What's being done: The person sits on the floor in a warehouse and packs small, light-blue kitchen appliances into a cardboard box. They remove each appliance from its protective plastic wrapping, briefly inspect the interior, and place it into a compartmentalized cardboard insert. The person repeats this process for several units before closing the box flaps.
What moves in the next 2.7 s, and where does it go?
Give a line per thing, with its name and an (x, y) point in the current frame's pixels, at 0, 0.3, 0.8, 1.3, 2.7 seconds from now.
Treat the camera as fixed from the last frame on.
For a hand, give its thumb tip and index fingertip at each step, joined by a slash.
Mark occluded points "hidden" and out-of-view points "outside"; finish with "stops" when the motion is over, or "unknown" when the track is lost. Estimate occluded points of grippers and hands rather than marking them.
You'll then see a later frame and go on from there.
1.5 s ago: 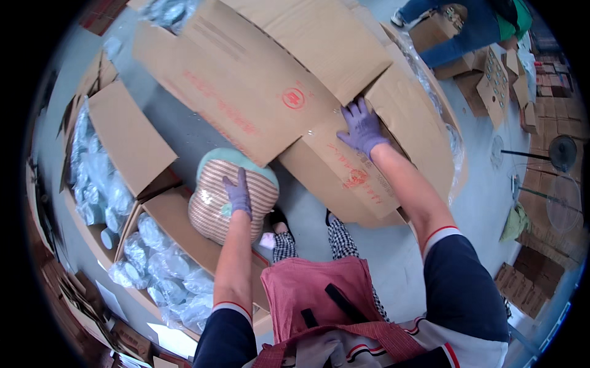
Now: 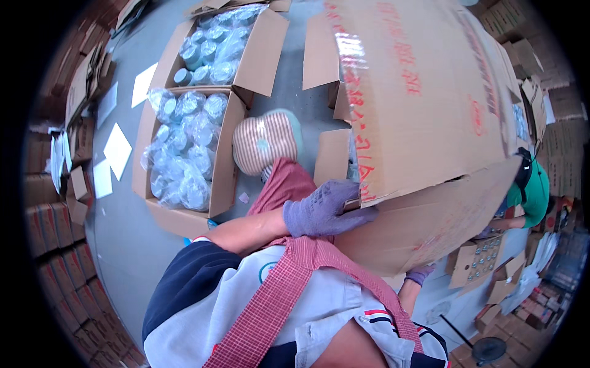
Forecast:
large flattened cardboard box with red print: (433, 143) (463, 100) (470, 32) outside outside
left hand: (370, 218)/(377, 194) (368, 148)/(379, 123) (378, 27)/(386, 19) outside outside
right hand: (439, 260)/(431, 244) (473, 235)/(469, 222) (492, 181)/(489, 175) (498, 101)/(495, 98) outside

